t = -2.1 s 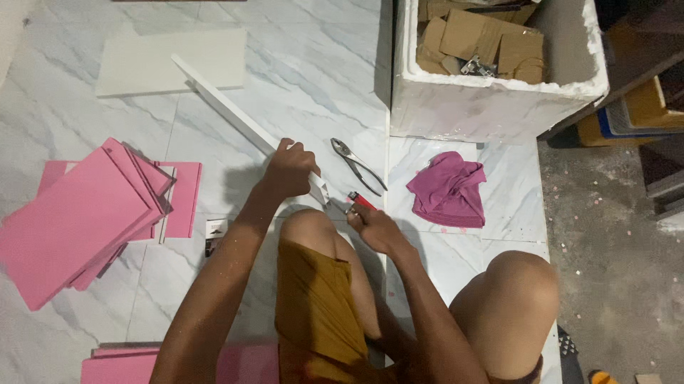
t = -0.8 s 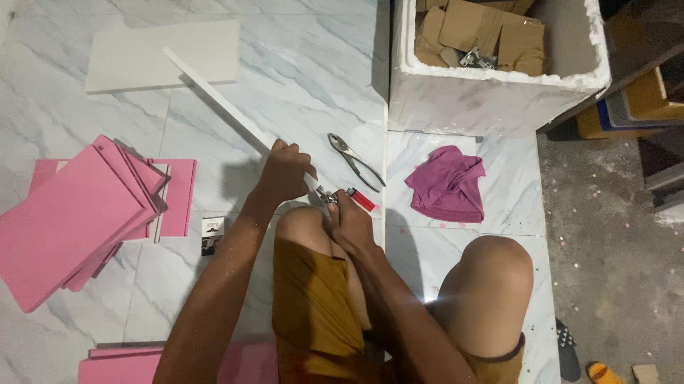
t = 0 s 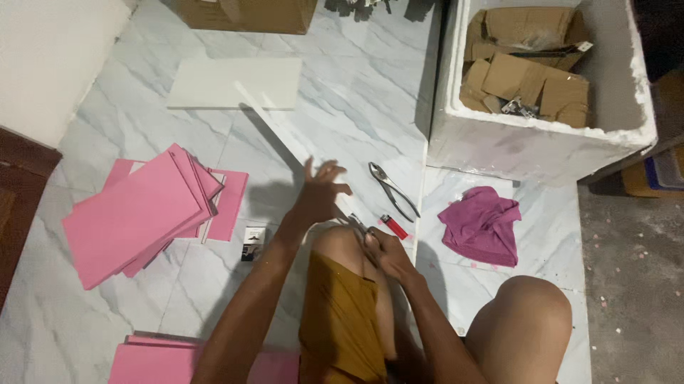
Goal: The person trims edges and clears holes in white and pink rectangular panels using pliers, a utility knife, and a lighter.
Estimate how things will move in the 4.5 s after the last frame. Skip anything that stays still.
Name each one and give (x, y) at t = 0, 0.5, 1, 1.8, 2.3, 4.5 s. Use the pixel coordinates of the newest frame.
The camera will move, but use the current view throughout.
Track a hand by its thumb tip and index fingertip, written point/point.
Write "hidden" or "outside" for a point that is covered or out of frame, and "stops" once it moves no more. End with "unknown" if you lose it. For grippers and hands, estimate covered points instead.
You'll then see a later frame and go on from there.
white rectangular panel: (294, 144) (292, 178) (258, 125) (229, 75) (230, 81) (230, 81)
metal pliers: (391, 190) (391, 190) (391, 190) (391, 190) (391, 190) (412, 203)
silver utility knife: (364, 231) (399, 243) (381, 242) (382, 234) (377, 233) (387, 259)
left hand: (333, 202)/(347, 198) (293, 202)/(301, 186) (264, 158)/(242, 159) (241, 107)/(229, 108) (289, 237)/(288, 228) unknown
right hand: (370, 236)/(365, 240) (395, 242)/(396, 250) (389, 260)/(396, 257) (391, 267)/(404, 264) (390, 261)/(403, 255) (411, 205)/(412, 208)

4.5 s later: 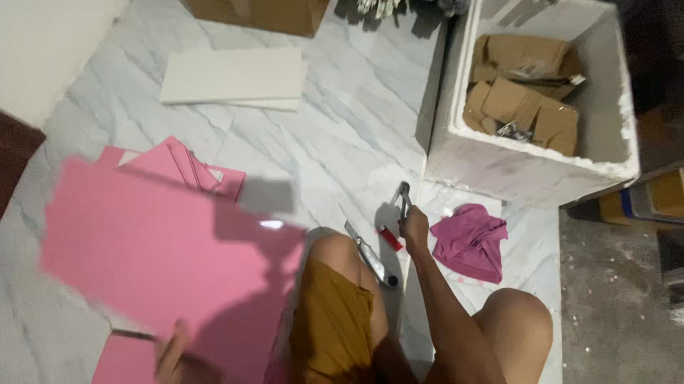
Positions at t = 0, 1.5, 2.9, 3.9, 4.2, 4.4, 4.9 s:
pink rectangular panel: hidden (358, 169) (358, 160) (347, 169) (346, 163) stops
metal pliers: (405, 208) (450, 233) (468, 209) (475, 257) (464, 245) (411, 262) (388, 257)
right hand: (403, 210)/(403, 213) (460, 238)/(439, 248) (464, 201)/(485, 223) (477, 250)/(458, 259) (455, 260)/(460, 243) (419, 297)/(409, 265) (408, 301)/(380, 278)

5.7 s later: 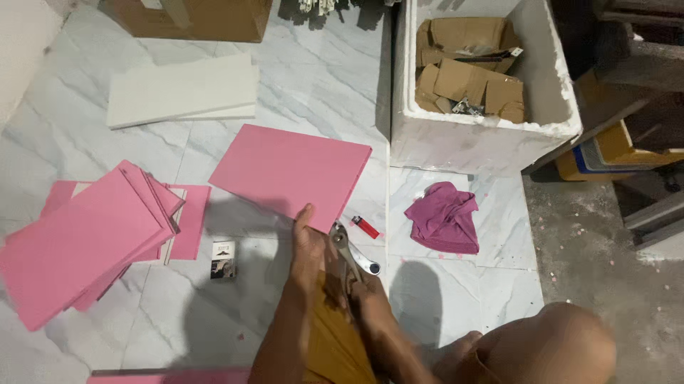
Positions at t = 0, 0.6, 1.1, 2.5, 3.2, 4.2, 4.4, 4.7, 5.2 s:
pink rectangular panel: (294, 173) (279, 170) (288, 180) (273, 178) (288, 159) (293, 149) stops
metal pliers: (346, 257) (448, 248) (418, 235) (372, 197) stops
silver utility knife: (364, 262) (364, 262) (364, 262) (355, 249) (398, 274) (382, 238) (379, 234) (377, 228) (375, 224)
left hand: (313, 215)/(313, 210) (297, 205)/(297, 203) (280, 216)/(283, 214) (274, 200)/(268, 194) (329, 194)/(288, 178) (337, 185)/(303, 177) (337, 188)/(304, 178) stops
right hand: (354, 284)/(349, 290) (421, 257)/(424, 248) (409, 260)/(405, 258) (358, 269)/(355, 242) (384, 265)/(384, 242) (369, 239)/(365, 240) (366, 238)/(364, 236) (366, 235)/(366, 232) (363, 232)/(360, 231)

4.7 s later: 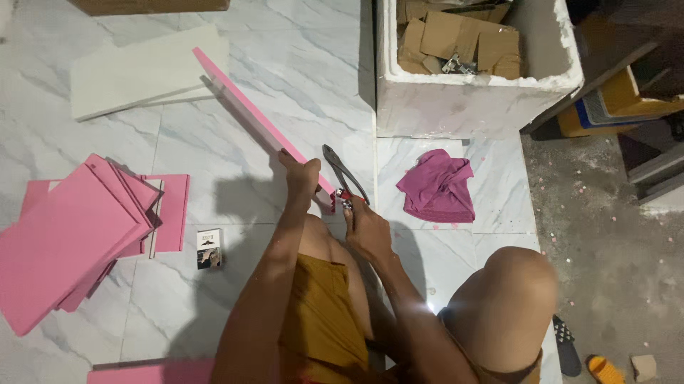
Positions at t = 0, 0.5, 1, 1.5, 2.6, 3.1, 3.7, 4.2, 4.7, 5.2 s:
pink rectangular panel: (264, 123) (260, 127) (259, 131) (259, 129) (259, 126) (261, 124) (286, 180) (287, 155) (252, 140) (245, 131)
silver utility knife: (347, 208) (345, 206) (340, 212) (335, 214) (335, 214) (336, 217) (368, 219) (365, 186) (338, 214) (342, 216)
left hand: (316, 167)/(282, 155) (315, 171)/(278, 159) (315, 172)/(276, 159) (311, 170)/(275, 160) (313, 170)/(276, 158) (309, 169)/(276, 158) (273, 218)/(276, 213) (311, 182)/(305, 176) (285, 154)/(249, 149) (286, 155)/(249, 143)
right hand: (348, 212)/(349, 209) (345, 209)/(343, 208) (342, 214)/(339, 216) (334, 217)/(332, 213) (333, 214)/(334, 208) (339, 221)/(339, 222) (378, 180)/(362, 182) (348, 155)/(345, 150) (311, 191)/(317, 195) (340, 212)/(342, 231)

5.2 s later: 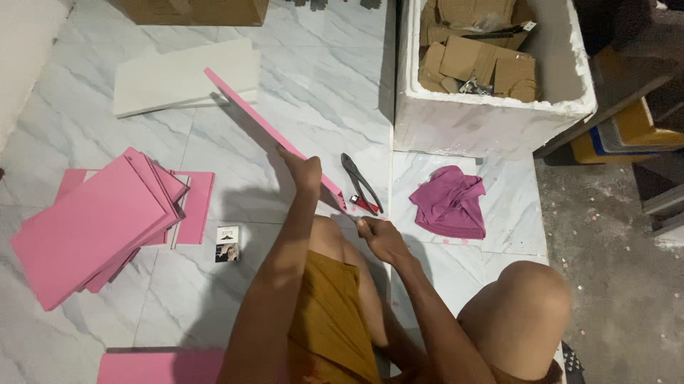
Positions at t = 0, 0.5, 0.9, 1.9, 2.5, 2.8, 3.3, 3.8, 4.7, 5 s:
pink rectangular panel: (275, 137) (275, 133) (275, 132) (269, 136) (267, 140) (272, 137) (269, 141) (277, 173) (234, 120) (236, 105)
silver utility knife: (360, 222) (360, 212) (355, 202) (350, 206) (344, 211) (349, 207) (348, 220) (393, 245) (356, 236) (364, 240)
left hand: (311, 161)/(277, 148) (314, 161)/(277, 144) (313, 161)/(276, 142) (309, 167)/(271, 146) (310, 169)/(269, 150) (311, 166)/(271, 149) (305, 172)/(267, 152) (260, 197)/(258, 191) (233, 183)/(220, 178) (220, 144)/(210, 132)
right hand: (359, 218)/(359, 237) (358, 209)/(357, 226) (351, 199)/(353, 205) (348, 204)/(345, 220) (338, 214)/(337, 216) (345, 212)/(347, 210) (352, 216)/(350, 236) (382, 217)/(383, 219) (356, 244)/(357, 226) (353, 240)/(354, 220)

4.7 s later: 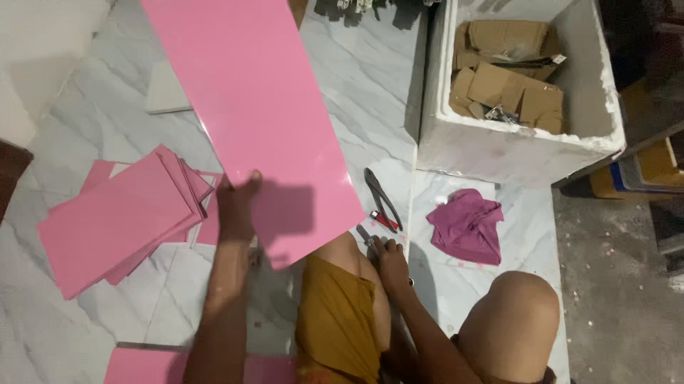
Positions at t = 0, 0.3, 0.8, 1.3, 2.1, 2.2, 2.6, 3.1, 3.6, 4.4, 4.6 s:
pink rectangular panel: (262, 123) (268, 108) (295, 161) (284, 146) (300, 144) (303, 140) (305, 137) (306, 134) (300, 134) (296, 133) (293, 134)
metal pliers: (381, 197) (381, 197) (381, 197) (382, 190) (399, 243) (389, 243) (367, 239) (368, 229) (368, 233) (371, 212) (370, 224)
left hand: (255, 184)/(243, 178) (249, 146)/(241, 134) (296, 164)/(303, 160) (281, 147)/(292, 149) (338, 196)/(350, 203) (339, 197)/(350, 200) (345, 202)/(352, 203) (349, 203)/(355, 204) (339, 200)/(347, 205) (338, 188)/(344, 200) (335, 187)/(341, 197)
right hand: (371, 254)/(373, 235) (368, 250)/(371, 230) (383, 222)/(389, 210) (383, 214)/(393, 210) (401, 281)/(388, 264) (396, 282)/(382, 267) (384, 280)/(374, 275) (391, 274)/(373, 257) (373, 264)/(382, 259) (371, 231)/(387, 242) (373, 244)/(388, 256)

